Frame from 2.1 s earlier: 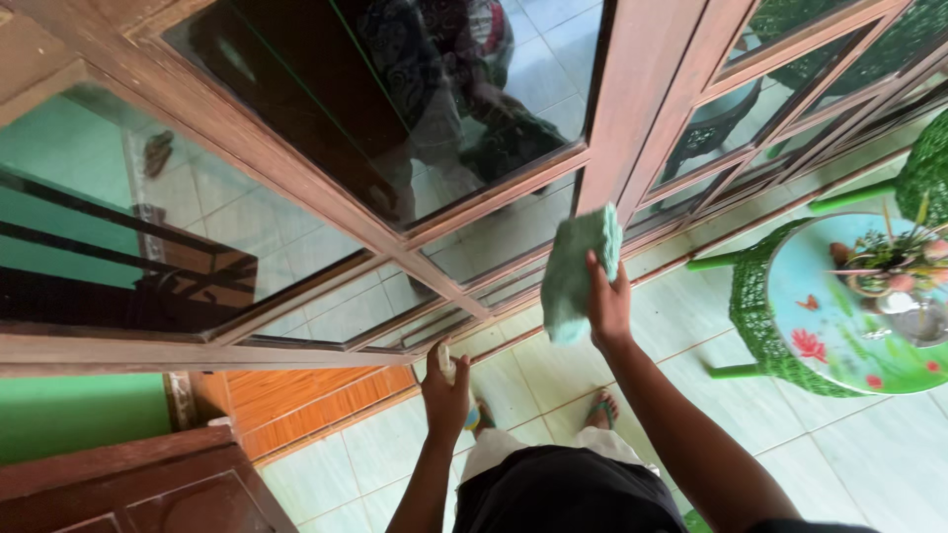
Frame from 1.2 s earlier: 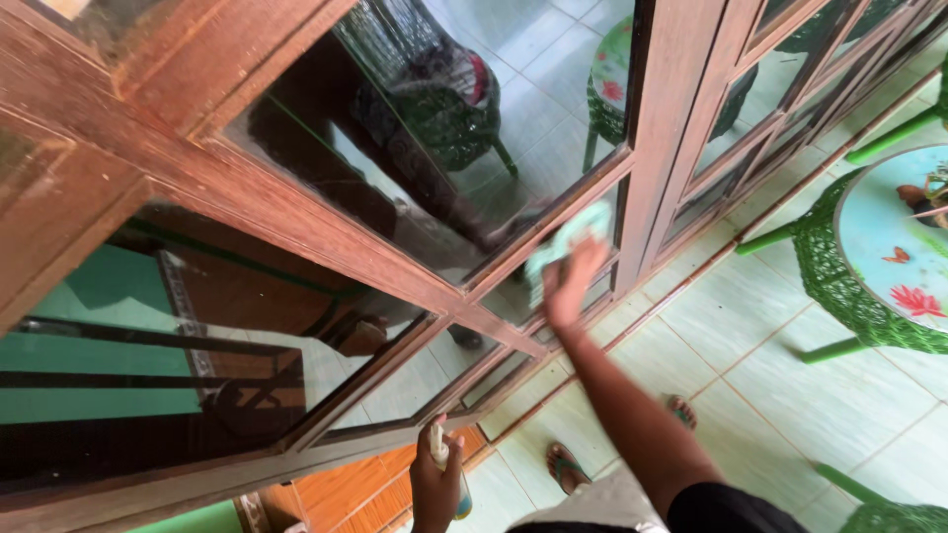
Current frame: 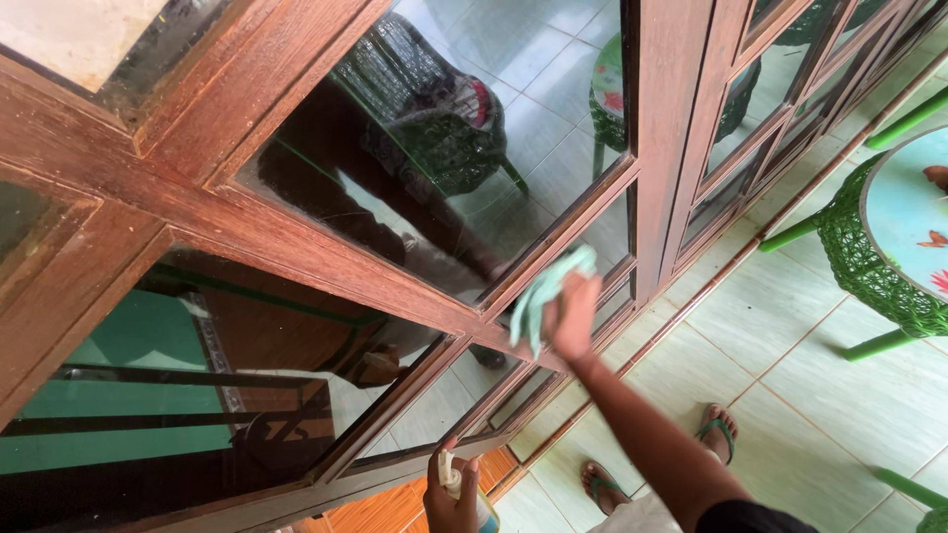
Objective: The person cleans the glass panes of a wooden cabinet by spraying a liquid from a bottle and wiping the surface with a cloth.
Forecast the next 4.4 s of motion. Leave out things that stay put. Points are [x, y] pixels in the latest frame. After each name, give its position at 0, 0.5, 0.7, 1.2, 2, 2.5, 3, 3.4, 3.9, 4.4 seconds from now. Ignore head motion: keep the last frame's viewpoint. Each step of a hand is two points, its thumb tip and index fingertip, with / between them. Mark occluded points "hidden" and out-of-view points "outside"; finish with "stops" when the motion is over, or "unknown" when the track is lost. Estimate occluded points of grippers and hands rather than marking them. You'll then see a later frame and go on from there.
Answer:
mint green cloth: [548, 292] [518, 312] [594, 241] [534, 297] [610, 244] [530, 309] [547, 295] [550, 294] [538, 308] [590, 279]
spray bottle with white nozzle: [468, 495] [466, 497] [467, 500] [467, 497] [476, 491] [513, 390] [548, 313] [545, 306] [571, 357] [468, 475]
left hand: [473, 463]/[452, 440] [472, 462]/[451, 439] [471, 467]/[450, 442] [473, 464]/[452, 438] [484, 463]/[463, 436] [530, 377]/[482, 319] [548, 323]/[506, 254] [559, 318]/[506, 247] [583, 356]/[568, 326] [488, 460]/[485, 435]
right hand: [552, 295]/[554, 272] [526, 323]/[535, 298] [601, 232]/[616, 221] [543, 302]/[539, 276] [601, 244]/[625, 224] [530, 319]/[553, 296] [522, 328]/[536, 302] [527, 326]/[551, 296] [529, 325]/[550, 299] [587, 283]/[619, 278]

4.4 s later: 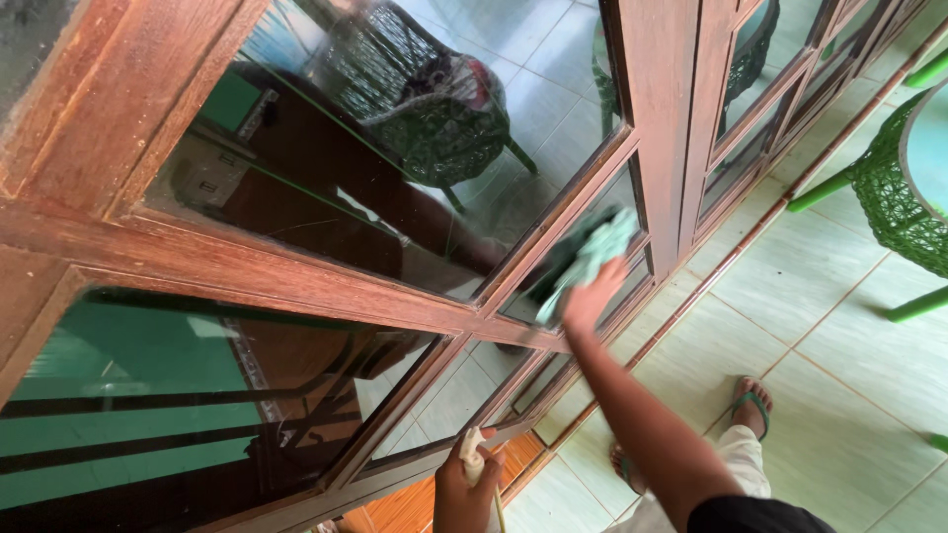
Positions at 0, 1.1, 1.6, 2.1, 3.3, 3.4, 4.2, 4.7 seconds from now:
mint green cloth: [592, 256] [596, 209] [591, 199] [604, 196] [533, 275] [512, 304] [530, 321] [530, 318]
spray bottle with white nozzle: [481, 477] [504, 460] [503, 458] [502, 463] [497, 472] [498, 472] [494, 487] [488, 484]
left hand: [499, 459]/[496, 434] [521, 448]/[514, 418] [523, 447]/[515, 419] [522, 452]/[517, 422] [511, 457]/[511, 424] [521, 457]/[517, 425] [512, 463]/[507, 430] [511, 467]/[505, 435]
right hand: [588, 261]/[624, 250] [579, 235]/[601, 200] [574, 224]/[597, 199] [602, 205]/[620, 188] [519, 309]/[536, 285] [505, 336]/[515, 309] [531, 339]/[536, 317] [524, 336]/[532, 311]

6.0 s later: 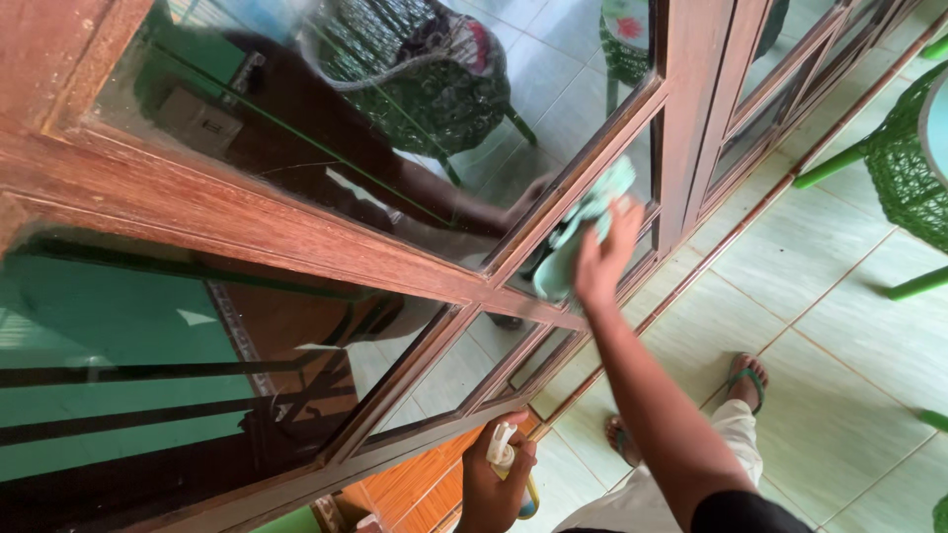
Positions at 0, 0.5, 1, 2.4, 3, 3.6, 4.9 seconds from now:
mint green cloth: [584, 225] [554, 249] [535, 272] [609, 187] [605, 229] [574, 253] [612, 253]
spray bottle with white nozzle: [511, 466] [513, 459] [522, 454] [523, 449] [525, 445] [531, 447] [512, 457]
left hand: [532, 447]/[524, 417] [535, 440]/[527, 409] [542, 439]/[536, 408] [539, 434]/[533, 403] [542, 437]/[541, 402] [549, 435]/[545, 404] [532, 445]/[525, 418]
right hand: [594, 226]/[604, 188] [562, 266]/[561, 230] [536, 304]/[528, 277] [618, 191]/[641, 152] [611, 233]/[633, 199] [584, 244]/[595, 213] [630, 218]/[625, 211]

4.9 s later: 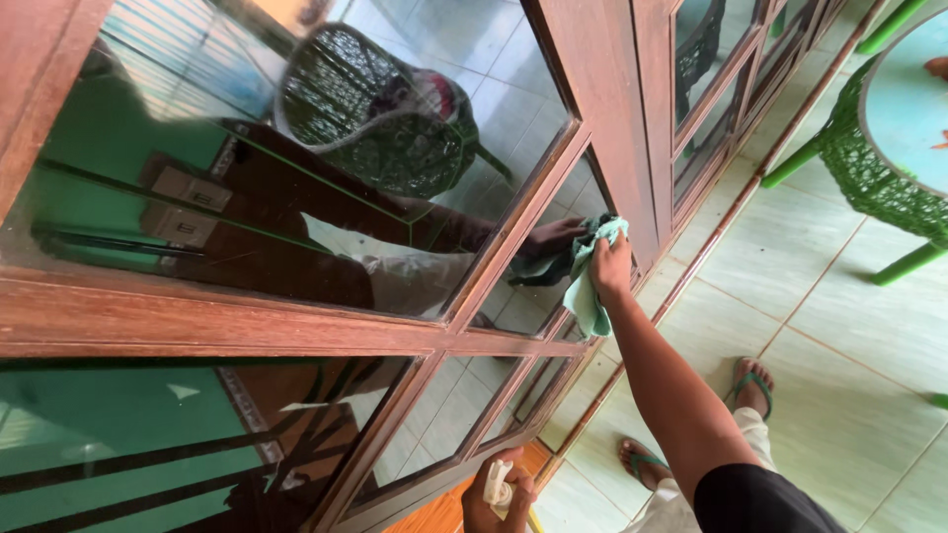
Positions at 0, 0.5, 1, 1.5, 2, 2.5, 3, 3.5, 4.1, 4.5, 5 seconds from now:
mint green cloth: [591, 274] [591, 276] [535, 339] [526, 340] [518, 322] [499, 316] [505, 308] [541, 279] [546, 234] [563, 287] [572, 294]
right hand: [604, 239]/[599, 231] [610, 247]/[619, 237] [541, 316]/[557, 309] [542, 320]/[549, 303] [529, 311]/[535, 287] [500, 311]/[513, 282] [511, 297]/[524, 263] [551, 273]/[565, 247] [544, 241]/[554, 204] [579, 247]/[588, 236] [587, 254]/[585, 246]

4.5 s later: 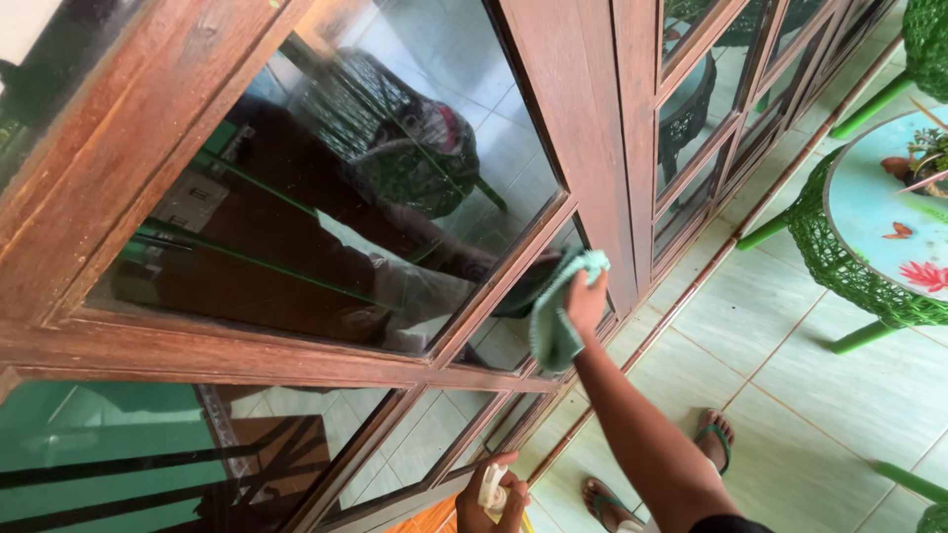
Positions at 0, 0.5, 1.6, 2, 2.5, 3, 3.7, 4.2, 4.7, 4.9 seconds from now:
mint green cloth: [561, 308] [567, 317] [746, 434] [699, 470] [664, 489] [664, 513] [650, 411] [610, 314] [592, 313] [601, 315]
spray bottle with white nozzle: [501, 496] [494, 497] outside outside outside outside outside outside outside outside
left hand: [521, 484]/[512, 456] [514, 485]/[505, 456] [681, 482]/[645, 443] [678, 511]/[663, 496] outside outside/[570, 514] outside/[528, 504] outside/[505, 514] outside/[513, 515] outside/[509, 524]
right hand: [582, 273]/[589, 264] [586, 281]/[584, 275] [778, 360]/[686, 363] [781, 366]/[690, 398] [724, 450]/[708, 454] [684, 511]/[667, 484] [667, 388]/[651, 384] [593, 317]/[580, 306] [563, 345]/[593, 300] [589, 292]/[601, 281]

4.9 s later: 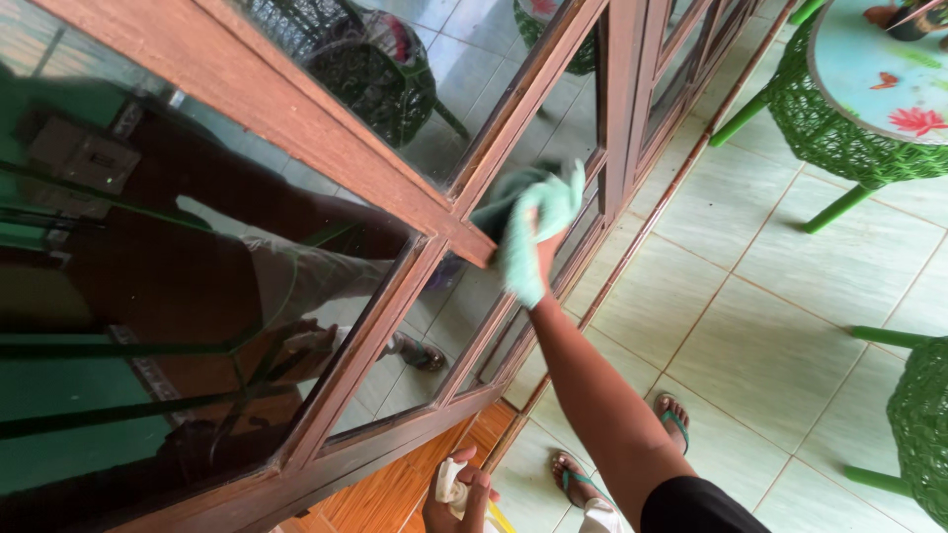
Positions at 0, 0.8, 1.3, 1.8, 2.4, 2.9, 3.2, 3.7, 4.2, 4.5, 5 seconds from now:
mint green cloth: [536, 227] [537, 263] [558, 271] [627, 400] [652, 417] [644, 403] [637, 405] [634, 409] [627, 412] [619, 408] [631, 413]
spray bottle with white nozzle: [468, 497] [469, 494] [470, 498] [490, 449] [499, 437] [482, 464] [481, 479] [497, 480] [476, 464] [471, 458] [492, 433]
left hand: [485, 479]/[470, 454] [478, 478]/[467, 446] [484, 479]/[472, 450] [495, 413]/[477, 390] [499, 402]/[483, 388] [473, 432]/[459, 425] [471, 444]/[460, 445] [485, 442]/[480, 445] [464, 437]/[447, 431] [453, 431]/[435, 426] [487, 398]/[479, 399]
right hand: [519, 201]/[534, 189] [524, 229]/[529, 223] [546, 240]/[542, 238] [622, 373]/[608, 367] [641, 385]/[627, 387] [638, 381]/[618, 379] [626, 383]/[612, 383] [624, 390]/[608, 383] [603, 395]/[601, 394] [586, 404]/[587, 397] [617, 398]/[607, 394]

